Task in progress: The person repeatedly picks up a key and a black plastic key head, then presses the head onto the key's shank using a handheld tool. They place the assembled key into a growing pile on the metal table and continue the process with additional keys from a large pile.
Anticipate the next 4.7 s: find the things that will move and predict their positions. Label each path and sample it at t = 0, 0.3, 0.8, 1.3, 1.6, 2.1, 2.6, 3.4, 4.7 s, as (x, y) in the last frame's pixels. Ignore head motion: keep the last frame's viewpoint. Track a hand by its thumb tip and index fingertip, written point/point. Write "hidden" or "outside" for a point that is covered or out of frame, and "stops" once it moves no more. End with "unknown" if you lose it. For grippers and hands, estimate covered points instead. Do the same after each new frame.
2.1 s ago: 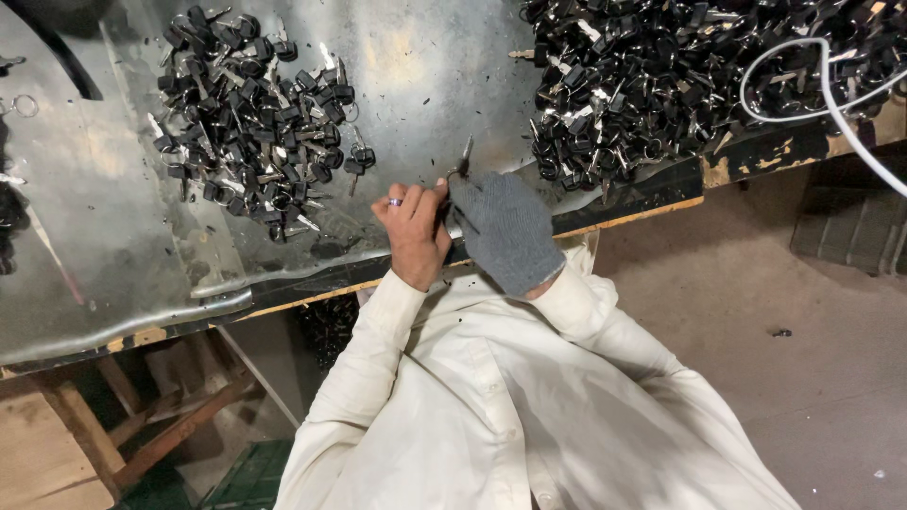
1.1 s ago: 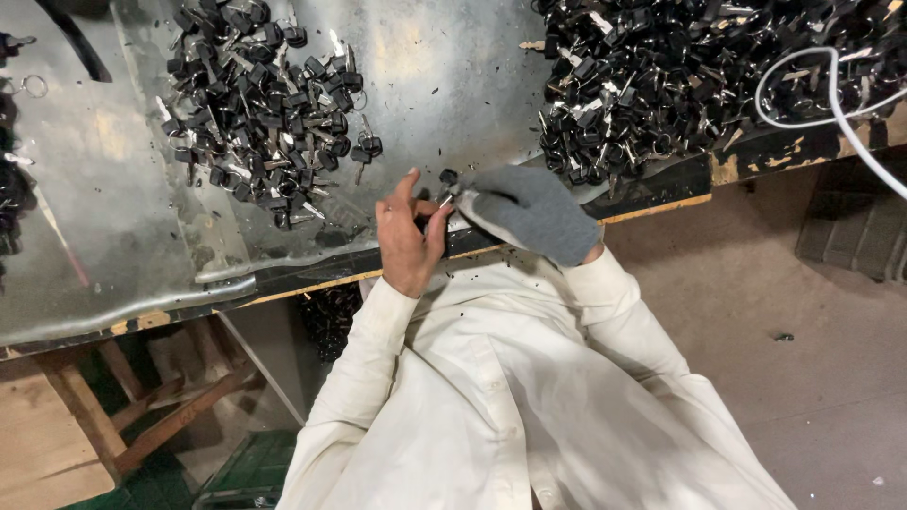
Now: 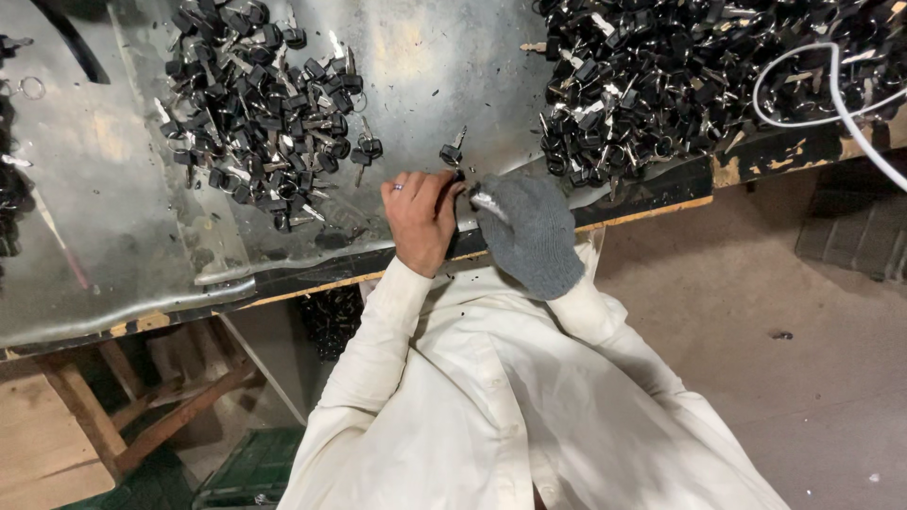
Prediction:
pair of black-headed keys on a ring: (453, 164) (463, 172) (464, 165) (466, 154) (467, 153) (453, 155) (454, 160) (447, 169) (511, 172)
small knife with wrapped handle: (485, 203) (474, 202) (485, 196) (483, 203) (477, 191) (465, 202) (485, 208) (469, 193) (550, 186)
left hand: (455, 186)/(450, 176) (444, 192)/(451, 183) (446, 185)/(450, 175) (445, 181)/(425, 145) (449, 186)/(424, 153) (437, 183)/(422, 158) (444, 191)/(448, 164) (433, 190)/(438, 185) (518, 176)/(517, 154)
right hand: (481, 211)/(491, 173) (474, 207)/(473, 180) (476, 202)/(477, 179) (480, 209)/(480, 180) (468, 190)/(464, 163) (460, 207)/(460, 182) (480, 218)/(477, 190) (457, 191)/(456, 167) (522, 208)/(539, 162)

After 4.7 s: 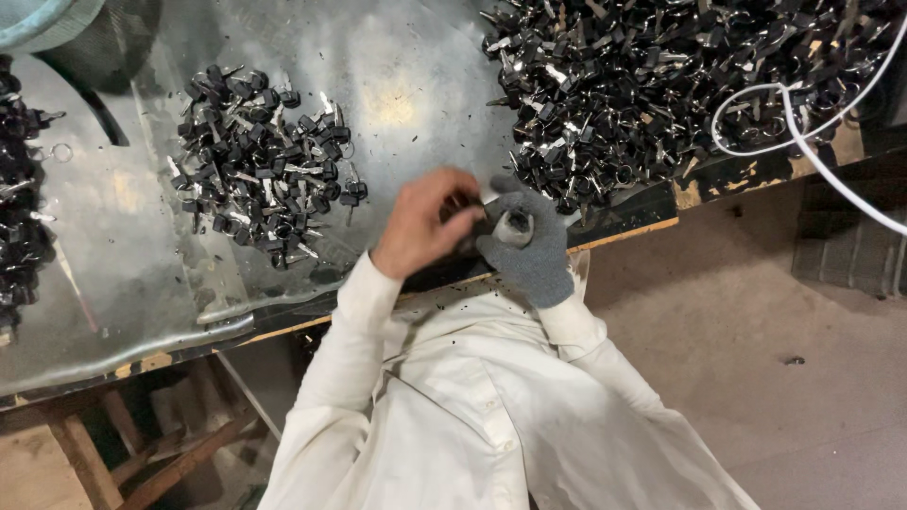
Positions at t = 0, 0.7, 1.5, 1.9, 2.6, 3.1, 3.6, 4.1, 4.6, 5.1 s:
pair of black-headed keys on a ring: (471, 210) (439, 203) (440, 193) (441, 196) (428, 210) (436, 186) (436, 204) (435, 203) (435, 199) (427, 191)
small knife with wrapped handle: (507, 220) (463, 229) (447, 233) (448, 238) (443, 244) (466, 213) (451, 229) (448, 228) (441, 233) (445, 244)
left hand: (478, 213)/(474, 194) (434, 223)/(435, 212) (429, 223)/(434, 206) (433, 222)/(411, 193) (430, 240)/(412, 212) (423, 202)/(426, 179) (425, 227)/(425, 215) (422, 222)/(418, 211) (424, 222)/(426, 217) (418, 216)/(407, 191)
right hand: (484, 241)/(496, 199) (457, 238)/(460, 206) (444, 230)/(440, 211) (446, 238)/(443, 213) (436, 241)/(431, 221) (465, 212)/(465, 189) (449, 236)/(450, 210) (444, 232)/(443, 213) (438, 237)/(434, 218) (443, 248)/(439, 224)

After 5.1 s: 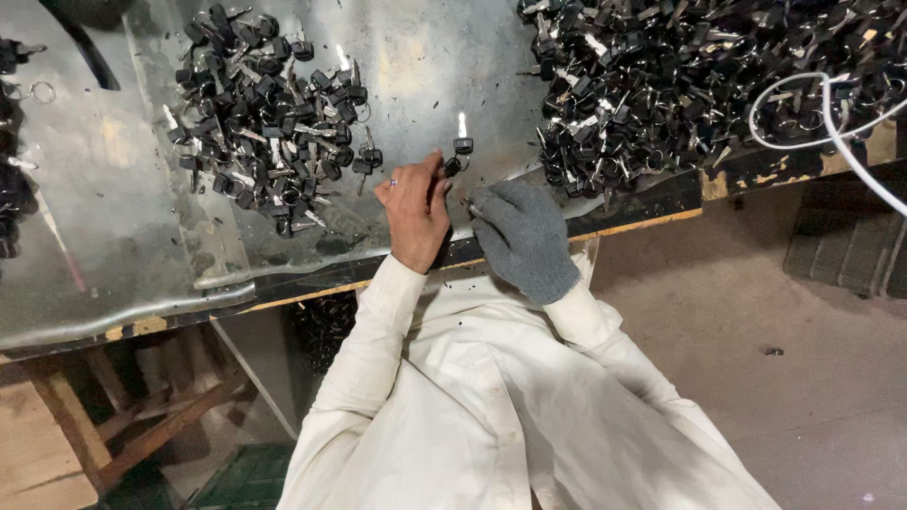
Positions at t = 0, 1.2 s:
left hand: (444, 183)/(437, 154) (457, 204)/(450, 179)

